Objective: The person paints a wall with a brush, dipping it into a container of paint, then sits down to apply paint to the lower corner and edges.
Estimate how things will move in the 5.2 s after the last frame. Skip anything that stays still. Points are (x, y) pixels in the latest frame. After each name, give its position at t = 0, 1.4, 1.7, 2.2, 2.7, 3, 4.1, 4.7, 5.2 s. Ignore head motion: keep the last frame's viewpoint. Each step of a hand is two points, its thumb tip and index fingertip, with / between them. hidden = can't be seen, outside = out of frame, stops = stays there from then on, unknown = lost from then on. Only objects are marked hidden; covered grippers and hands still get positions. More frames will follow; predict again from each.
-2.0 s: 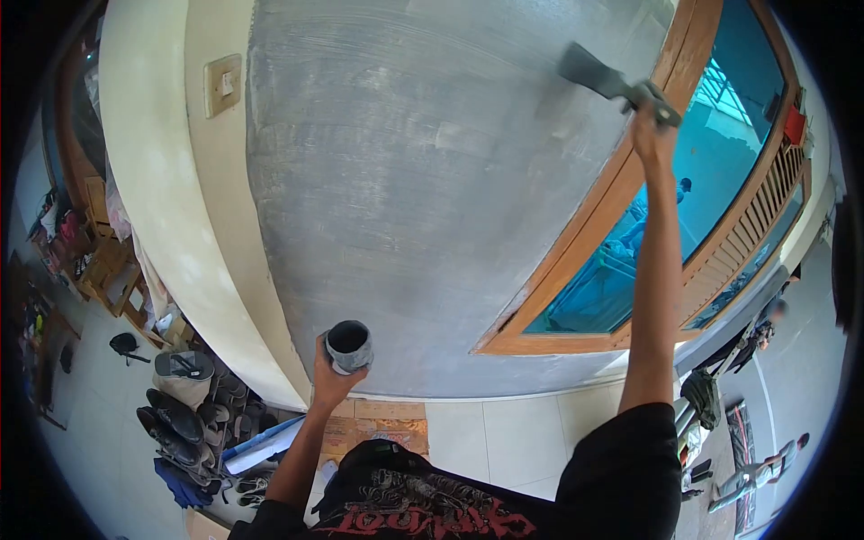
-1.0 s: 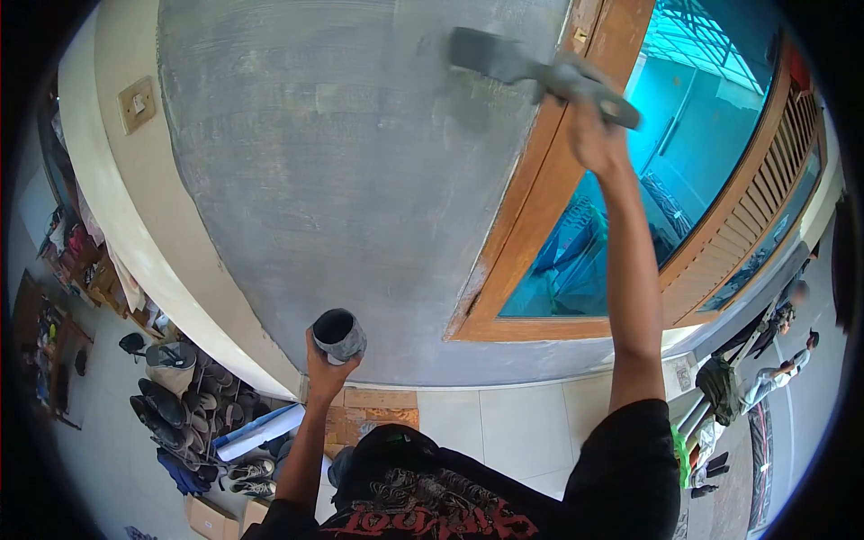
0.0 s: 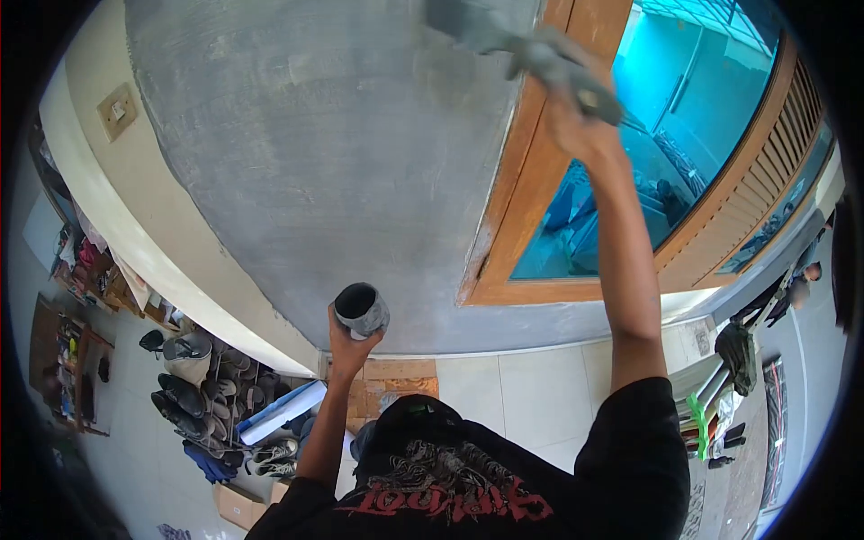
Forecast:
grey paint-covered brush: (520, 49) (194, 145) (164, 147) (496, 120) (182, 118) (403, 42) hidden hidden hidden
small grey paint container: (360, 310) (338, 328) (305, 340) (261, 326) (245, 319) (234, 303) (214, 294) (212, 293) (221, 286)
left hand: (382, 330)/(351, 300) (361, 345)/(326, 316) (325, 356)/(289, 329) (277, 347)/(255, 315) (260, 342)/(240, 307) (248, 325)/(228, 291) (227, 316)/(208, 285) (224, 313)/(207, 284) (234, 305)/(214, 277)
right hand: (525, 60)/(512, 54) (199, 164)/(190, 151) (171, 172)/(168, 158) (490, 125)/(498, 135) (193, 156)/(184, 122) (395, 47)/(395, 46) unknown

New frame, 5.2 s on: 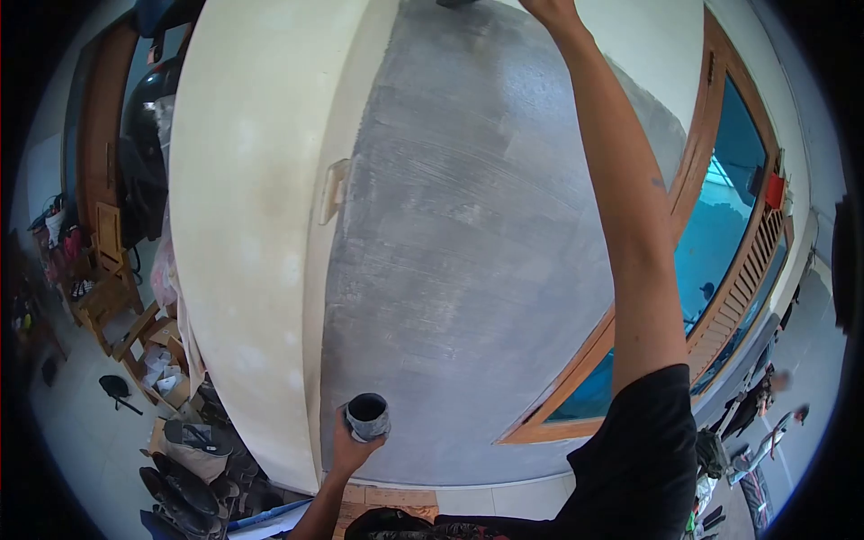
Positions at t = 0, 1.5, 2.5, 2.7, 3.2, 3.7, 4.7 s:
grey paint-covered brush: (462, 3) (622, 41) (686, 130) (709, 138) (758, 174) (709, 180) (679, 184)
small grey paint container: (366, 417) (398, 421) (470, 435) (478, 434) (498, 431) (513, 436) (514, 439)
left hand: (385, 437)/(355, 406) (416, 440)/(387, 409) (487, 448)/(463, 425) unknown
right hand: outside (651, 16)/(648, 34) (710, 114)/(704, 123) (746, 128)/(735, 135) (750, 153)/(742, 156) (729, 170)/(720, 175) (711, 174)/(702, 183)

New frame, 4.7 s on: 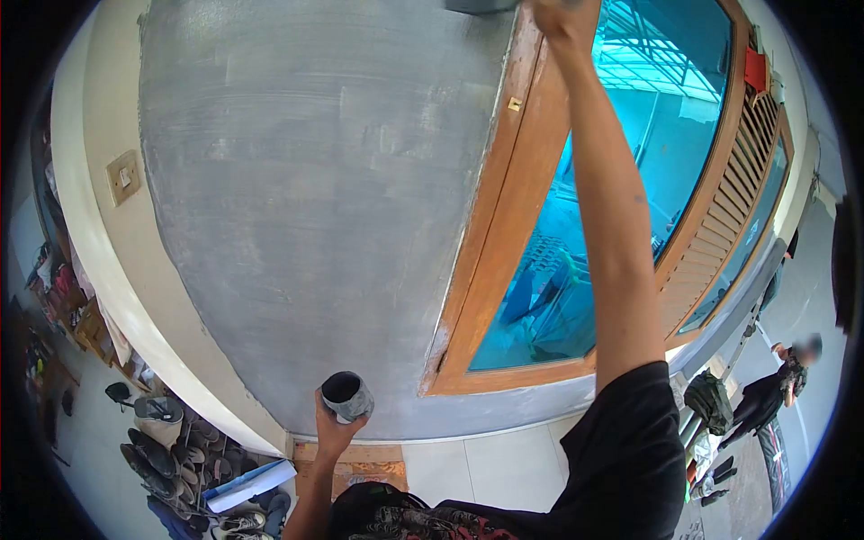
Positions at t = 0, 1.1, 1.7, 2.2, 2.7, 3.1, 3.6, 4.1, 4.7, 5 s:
grey paint-covered brush: (497, 4) (109, 63) (378, 29) (159, 48) (410, 85) (170, 77) (396, 310) (424, 331) (454, 127) (322, 105)
small grey paint container: (347, 397) (254, 381) (259, 387) (242, 402) (256, 405) (261, 413) (275, 417) (290, 418) (274, 416) (269, 414)
left hand: (367, 417)/(338, 386) (268, 404)/(249, 370) (272, 410)/(254, 375) (258, 421)/(234, 389) (274, 423)/(249, 391) (282, 430)/(252, 402) (293, 435)/(268, 406) (307, 436)/(282, 407) (290, 435)/(264, 405) (286, 433)/(259, 404)
right hand: outside (107, 57)/(124, 62) (366, 10)/(377, 22) (128, 73)/(163, 54) (384, 65)/(403, 69) (151, 90)/(167, 84) (424, 337)/(412, 321) (426, 363)/(427, 349) (440, 141)/(451, 116) (307, 121)/(318, 98)

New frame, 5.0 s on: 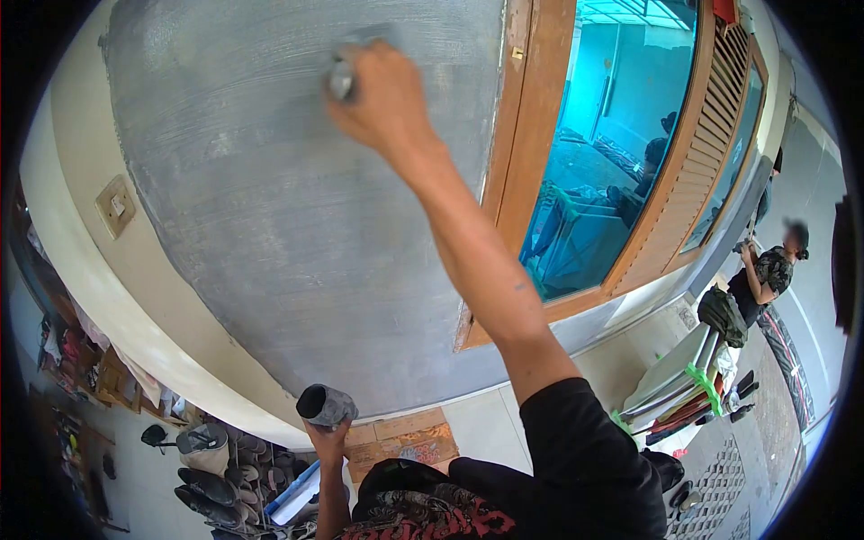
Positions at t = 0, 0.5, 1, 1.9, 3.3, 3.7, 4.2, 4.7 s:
grey paint-covered brush: (348, 70) (483, 83) (193, 168) (139, 204) (343, 178) (462, 189) (147, 241) (392, 252)
small grey paint container: (325, 406) (327, 403) (327, 403) (307, 416) (306, 420) (322, 410) (290, 425) (272, 422)
left hand: (348, 420)/(313, 399) (349, 416)/(315, 395) (350, 415)/(316, 393) (330, 425)/(297, 406) (325, 431)/(295, 411) (343, 422)/(314, 402) (309, 439)/(282, 414) (287, 434)/(266, 413)
right hand: (334, 89)/(342, 64) (469, 91)/(480, 68) (198, 190)/(198, 176) (148, 247)/(138, 226) (361, 210)/(353, 187) (463, 203)/(465, 190) (152, 284)/(151, 263) (395, 279)/(394, 262)

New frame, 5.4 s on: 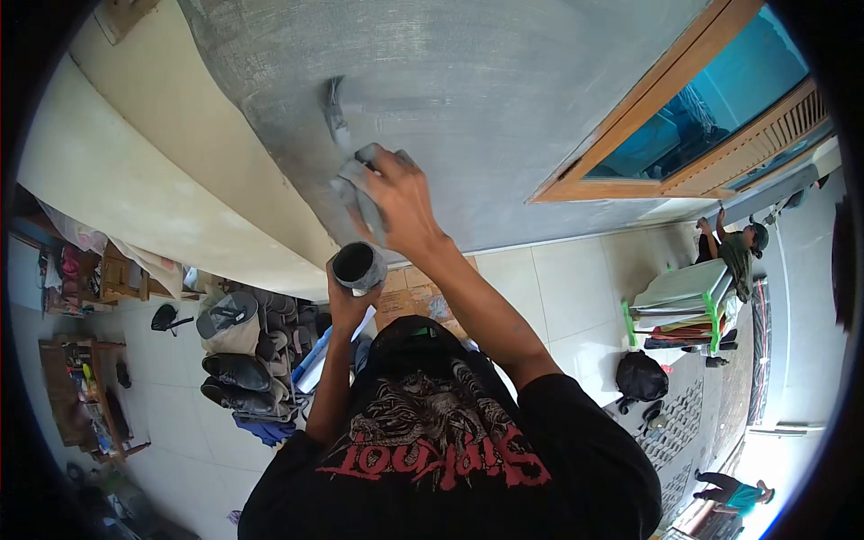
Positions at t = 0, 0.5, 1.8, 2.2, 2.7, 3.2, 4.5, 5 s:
grey paint-covered brush: (348, 155) (578, 161) (439, 231) (548, 289) (631, 305) (642, 320) (636, 339) (619, 354)
small grey paint container: (359, 267) (347, 282) (365, 283) (440, 282) (545, 313) (557, 330) (525, 327) (531, 340)
left hand: (381, 285)/(351, 254) (369, 297)/(338, 269) (385, 300)/(356, 270) (452, 302)/(425, 264) (555, 329)/(531, 296) (570, 342)/(543, 317) (539, 341)/(506, 321) (549, 357)/(507, 332)
right hand: (355, 195)/(345, 173) (570, 183)/(575, 172) (438, 241)/(438, 237) (603, 283)/(576, 299) (668, 283)/(642, 299) (664, 310)/(641, 317) (650, 339)/(636, 327) (630, 349)/(622, 349)

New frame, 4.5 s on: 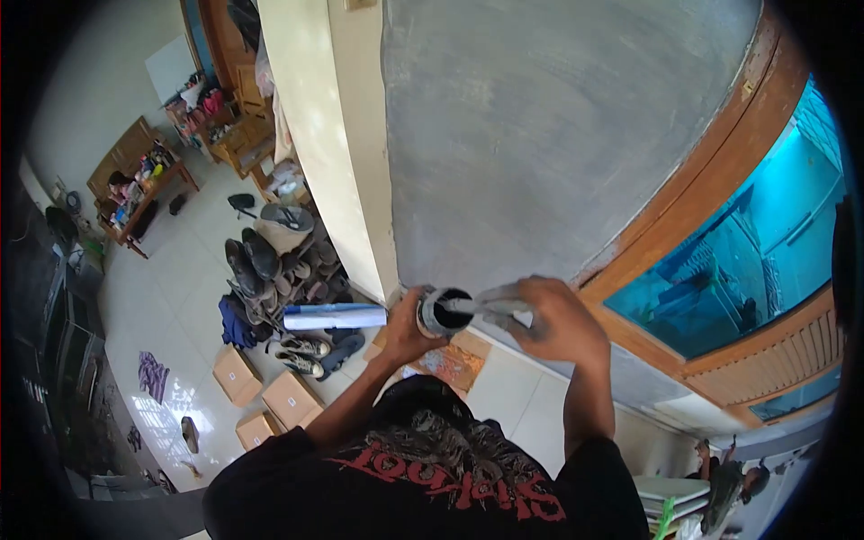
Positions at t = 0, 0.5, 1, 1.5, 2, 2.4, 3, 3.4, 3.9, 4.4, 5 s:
grey paint-covered brush: (486, 306) (457, 289) (433, 292) (435, 294) (456, 295) (467, 274) (470, 281) (522, 277) (510, 362) (524, 383) (537, 395)
small grey paint container: (443, 312) (432, 304) (421, 303) (424, 305) (435, 307) (449, 298) (461, 292) (467, 300) (477, 334) (495, 352) (498, 358)
left hand: (447, 337)/(430, 291) (438, 336)/(419, 279) (430, 332)/(409, 275) (430, 332)/(410, 277) (440, 335)/(421, 285) (454, 329)/(438, 281) (466, 324)/(450, 276) (466, 326)/(450, 280) (470, 349)/(457, 304) (485, 363)/(484, 321) (490, 366)/(486, 325)
right hand: (504, 325)/(490, 292) (472, 300)/(458, 281) (449, 306)/(428, 283) (452, 306)/(433, 285) (468, 300)/(454, 286) (476, 269)/(480, 250) (519, 254)/(532, 214) (568, 283)/(581, 251) (519, 399)/(519, 370) (533, 427)/(531, 389) (549, 441)/(549, 403)

